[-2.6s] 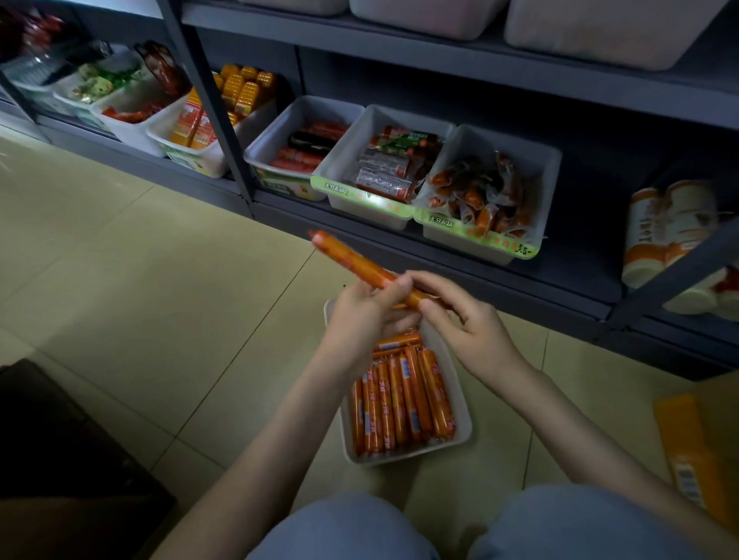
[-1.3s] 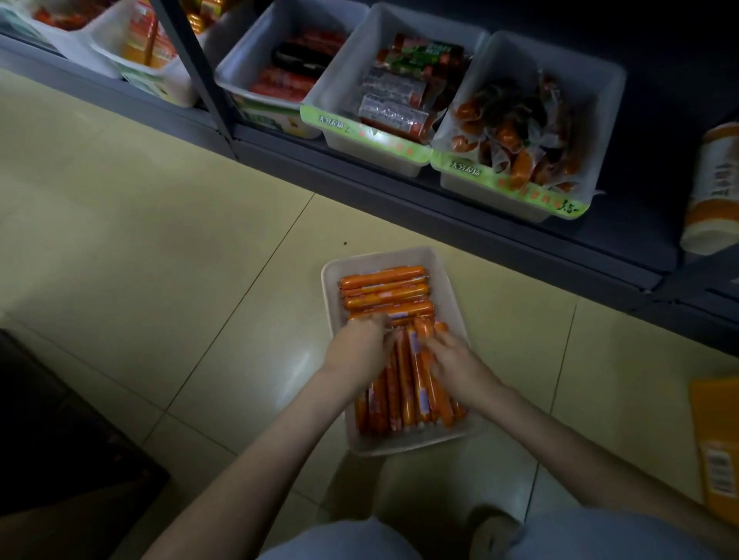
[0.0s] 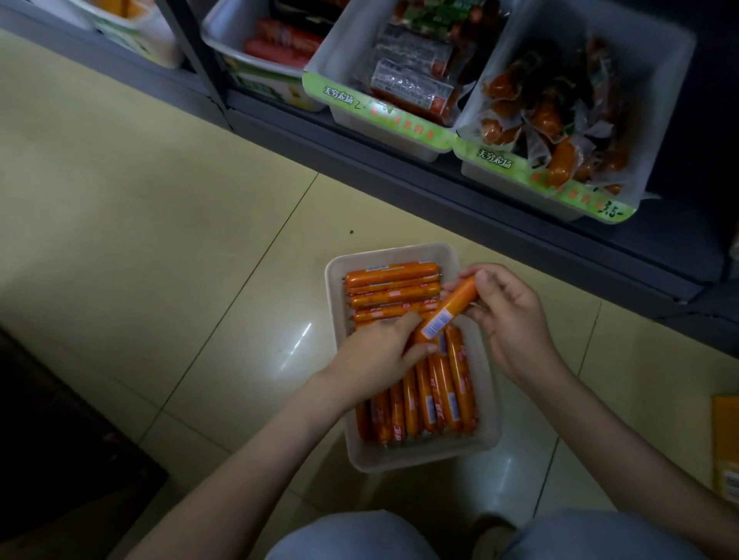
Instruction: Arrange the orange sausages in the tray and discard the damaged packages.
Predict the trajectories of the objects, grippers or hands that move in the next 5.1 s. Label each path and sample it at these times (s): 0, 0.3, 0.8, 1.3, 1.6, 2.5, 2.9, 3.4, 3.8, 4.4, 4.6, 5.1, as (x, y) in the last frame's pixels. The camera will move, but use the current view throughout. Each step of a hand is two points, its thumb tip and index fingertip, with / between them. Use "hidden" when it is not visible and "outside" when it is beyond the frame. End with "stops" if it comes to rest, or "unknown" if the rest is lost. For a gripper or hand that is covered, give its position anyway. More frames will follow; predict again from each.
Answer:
orange sausage: (441, 316) (457, 320) (458, 356) (450, 345) (490, 348) (427, 384) (426, 379) (426, 379) (426, 379) hidden hidden hidden
orange sausage: hidden hidden hidden hidden hidden (397, 282) (397, 282) (397, 291) (438, 298) (458, 308) (490, 288) (476, 294)
left hand: (437, 342)/(428, 324) (455, 332)/(450, 317) (441, 345)/(460, 316) (432, 313)/(477, 318) (482, 371)/(473, 301) (419, 383)/(419, 367) (373, 298)/(376, 251) (376, 317)/(378, 278) (414, 320)/(419, 290) (428, 344)/(451, 301) (486, 361)/(502, 342) (475, 330)/(500, 304)
right hand: (482, 271)/(460, 275) (500, 285)/(484, 277) (455, 381)/(476, 354) (474, 375)/(464, 322) (486, 359)/(510, 307) (423, 398)/(416, 361) (431, 406)/(422, 378) (428, 349)/(418, 321) (471, 276)/(460, 268) (485, 388)/(488, 332) (501, 372)/(516, 287) (489, 379)/(475, 330)

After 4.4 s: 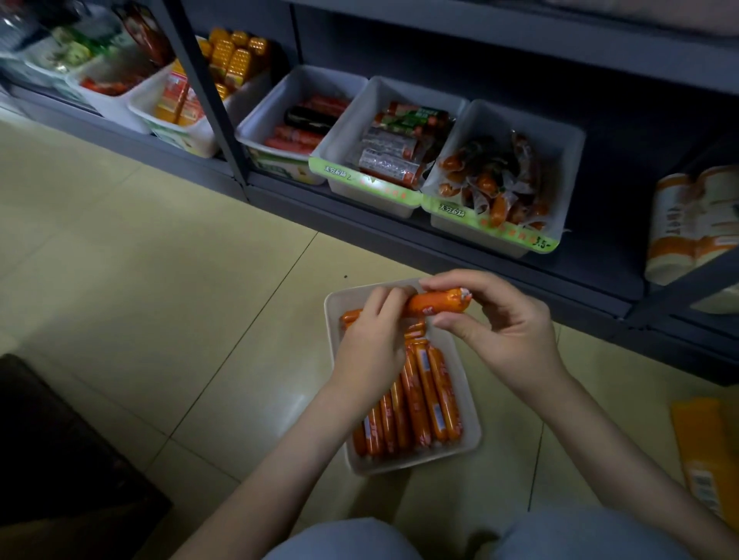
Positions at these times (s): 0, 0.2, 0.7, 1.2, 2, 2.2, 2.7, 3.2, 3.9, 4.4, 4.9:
orange sausage: (425, 304) (446, 286) (437, 293) (442, 314) (427, 365) (415, 395) hidden hidden hidden hidden hidden
orange sausage: hidden hidden hidden hidden (387, 327) (387, 327) (391, 334) (397, 318) (430, 323) (445, 322) (413, 312)
left hand: (403, 323)/(416, 289) (442, 326)/(450, 309) (430, 299)/(447, 286) (450, 326)/(461, 315) (398, 353)/(393, 329) (363, 353)/(366, 331) (373, 345)/(371, 323) (376, 340)/(381, 316) (407, 345)/(409, 327) (425, 337)/(431, 311) (423, 313)/(448, 328)
right hand: (431, 316)/(427, 276) (442, 309)/(445, 257) (439, 326)/(427, 293) (435, 328)/(441, 283) (423, 363)/(413, 320) (415, 411)/(404, 390) (422, 395)/(422, 348) (419, 363)/(418, 333) (434, 306)/(433, 295) (419, 335)/(414, 313) (427, 333)/(416, 299)

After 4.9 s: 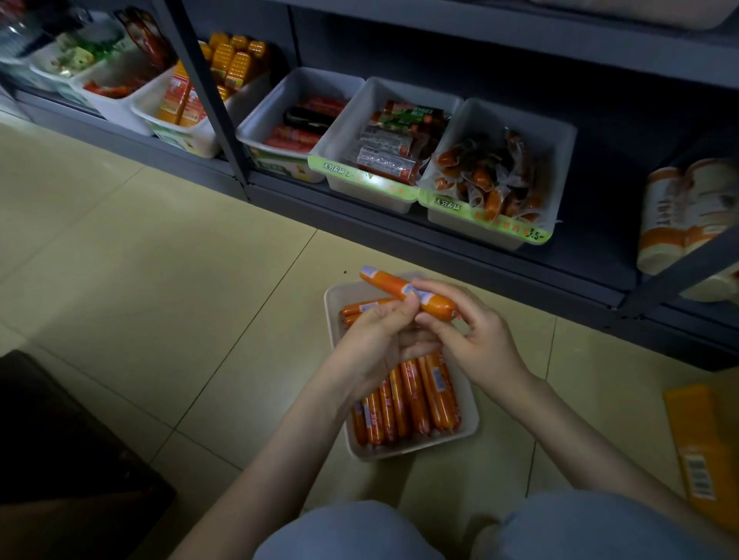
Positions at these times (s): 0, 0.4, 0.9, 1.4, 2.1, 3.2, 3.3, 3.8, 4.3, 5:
orange sausage: (409, 293) (433, 304) (388, 295) (395, 304) (413, 390) hidden hidden hidden hidden hidden
orange sausage: hidden hidden hidden hidden (381, 311) (399, 307) (408, 303) (408, 331) (398, 334) (406, 322)
left hand: (419, 295)/(443, 310) (434, 321)/(439, 304) (421, 310)/(430, 306) (345, 291)/(353, 293) (387, 348)/(389, 333) (375, 325)/(376, 310) (383, 324)/(384, 311) (399, 347)/(395, 332) (396, 339)/(397, 316) (392, 313)/(416, 315)
right hand: (422, 313)/(412, 281) (425, 309)/(428, 272) (420, 316)/(407, 283) (419, 322)/(425, 299) (405, 386)/(404, 356) (413, 315)/(410, 302) (424, 292)/(418, 288) (424, 305)/(419, 300) (400, 338)/(394, 314) (404, 334)/(399, 301)

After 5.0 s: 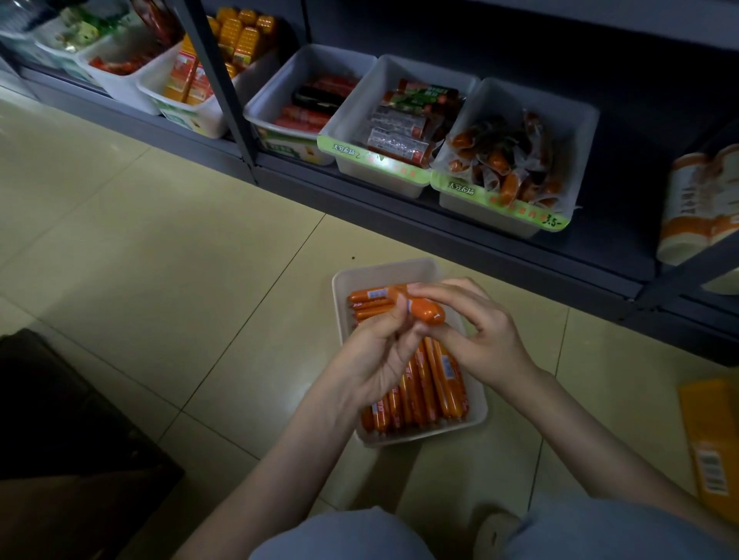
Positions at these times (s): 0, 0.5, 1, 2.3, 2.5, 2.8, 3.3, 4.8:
orange sausage: (418, 307) (432, 300) (429, 333) (447, 376) stops
orange sausage: hidden hidden (386, 290) (400, 294) (408, 289) (420, 263) (438, 266) (454, 285)
left hand: (405, 296)/(430, 300) (442, 322)/(445, 308) (439, 336)/(447, 336) (378, 316)/(384, 290) (391, 311)/(398, 286) (399, 296)/(410, 261) (425, 296)/(444, 278) (436, 301)/(452, 306)
right hand: (417, 319)/(413, 285) (430, 300)/(430, 249) (425, 310)/(411, 303) (427, 308)/(427, 284) (437, 279)/(428, 271) (440, 259)/(440, 240) (448, 259)/(446, 222) (464, 274)/(438, 251)

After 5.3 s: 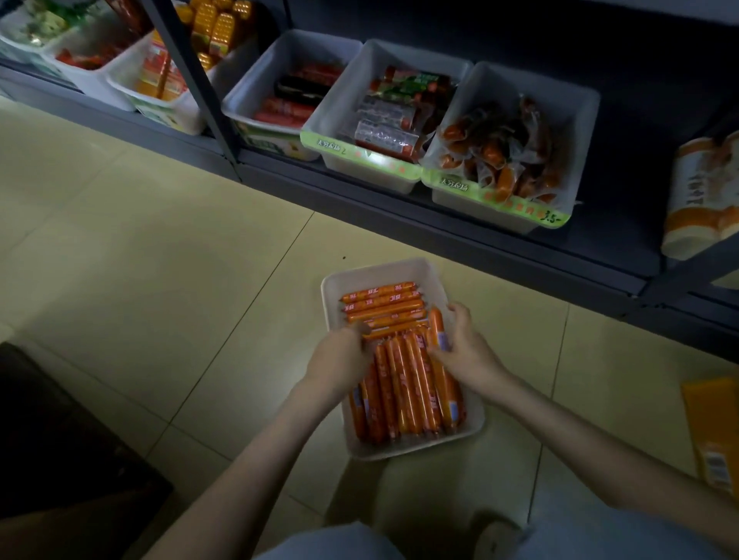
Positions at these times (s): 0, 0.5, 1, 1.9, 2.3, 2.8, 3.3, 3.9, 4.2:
orange sausage: (390, 330) (390, 330) (392, 323) (429, 279) (426, 284) (459, 270) (441, 288) (421, 280) (389, 281)
left hand: (372, 336)/(371, 332) (364, 333)/(368, 313) (365, 326)/(364, 313) (418, 316)/(414, 304) (410, 306)/(418, 295) (453, 332)/(465, 328) (439, 298)/(451, 328) (433, 284)/(436, 261) (353, 250)/(336, 229)
right hand: (427, 341)/(442, 300) (405, 350)/(403, 317) (413, 358)/(410, 337) (462, 252)/(458, 227) (448, 287)/(455, 250) (453, 269)/(457, 217) (436, 296)/(416, 272) (409, 316)/(401, 282) (420, 309)/(417, 276)

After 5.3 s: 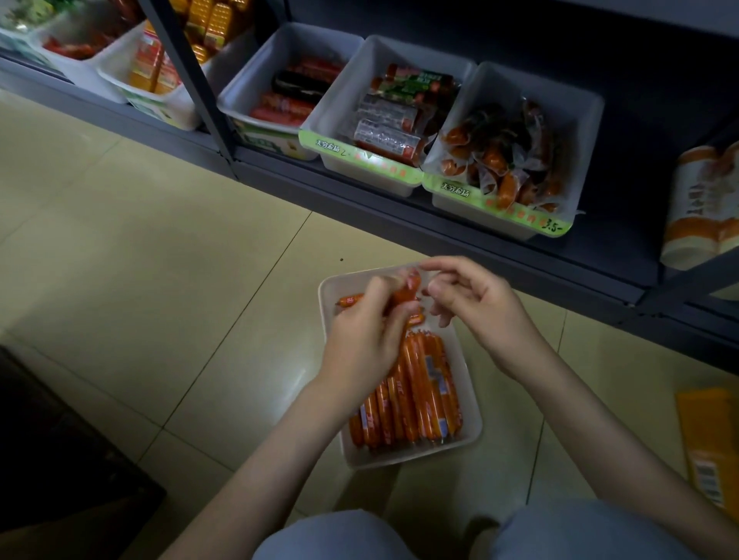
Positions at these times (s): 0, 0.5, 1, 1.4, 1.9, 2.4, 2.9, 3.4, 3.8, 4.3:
orange sausage: (402, 294) (418, 296) (410, 300) (376, 231) hidden hidden hidden hidden hidden hidden
left hand: (415, 300)/(410, 290) (429, 312)/(410, 288) (414, 292)/(404, 266) (369, 205)/(346, 195) unknown
right hand: (427, 286)/(417, 267) (444, 270)/(426, 276) (420, 298)/(427, 245) (372, 260)/(368, 243) unknown

